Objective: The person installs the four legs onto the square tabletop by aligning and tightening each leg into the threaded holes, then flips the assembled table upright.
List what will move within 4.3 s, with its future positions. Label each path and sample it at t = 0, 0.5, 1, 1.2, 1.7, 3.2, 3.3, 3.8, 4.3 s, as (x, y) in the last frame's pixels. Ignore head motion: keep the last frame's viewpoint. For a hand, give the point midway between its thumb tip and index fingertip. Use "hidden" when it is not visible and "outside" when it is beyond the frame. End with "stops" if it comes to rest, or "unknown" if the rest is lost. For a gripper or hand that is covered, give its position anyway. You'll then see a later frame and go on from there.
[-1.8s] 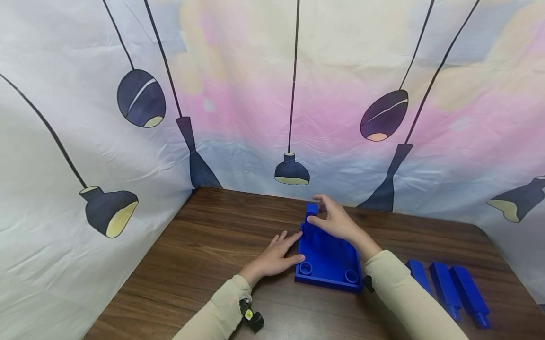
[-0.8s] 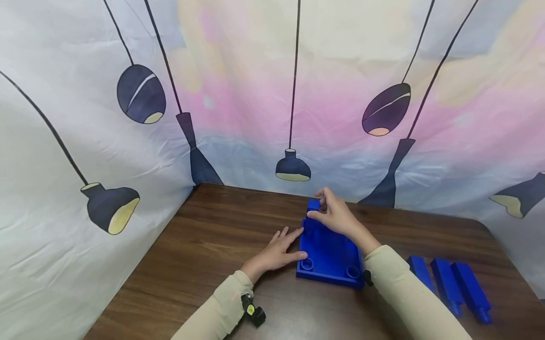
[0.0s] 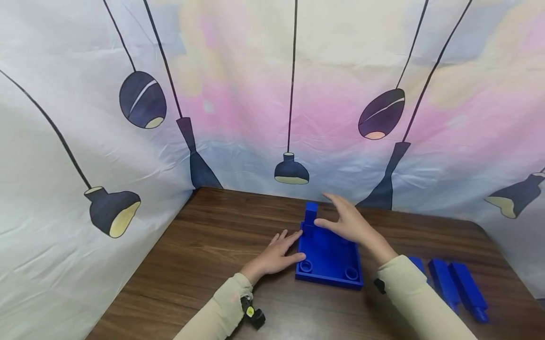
blue square table leg: (421, 270) (421, 270) (421, 270) (421, 270) (421, 270) (419, 289) stops
right hand: (313, 207) (331, 213) (353, 222) (357, 226) (372, 239) (389, 270) (390, 270) unknown

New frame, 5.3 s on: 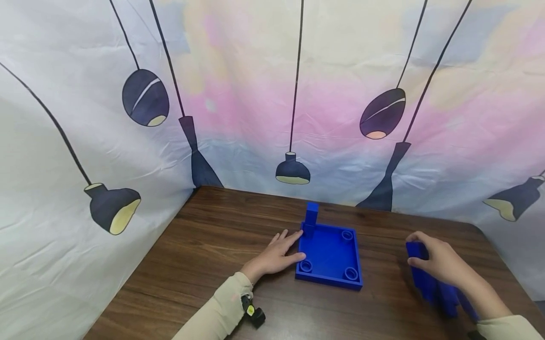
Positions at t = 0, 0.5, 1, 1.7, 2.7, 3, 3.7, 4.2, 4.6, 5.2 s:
blue square table leg: (421, 270) (411, 259) (400, 252) (382, 244) (340, 237) (329, 239) (312, 250) (310, 252) stops
right hand: (401, 253) (397, 245) (388, 240) (371, 234) (325, 228) (315, 231) (296, 243) (296, 244) (294, 248) (303, 243)

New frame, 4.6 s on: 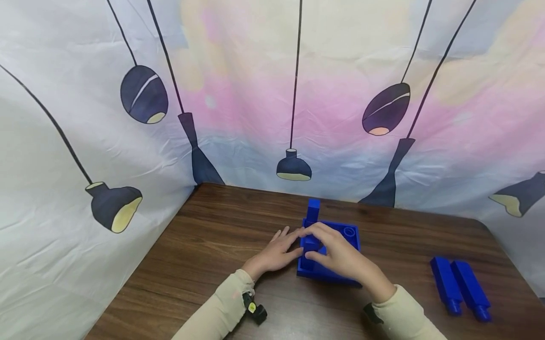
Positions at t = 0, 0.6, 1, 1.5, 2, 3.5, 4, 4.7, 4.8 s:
right hand: (296, 246) (305, 241) (305, 242) (306, 242) (305, 245) (307, 244) stops

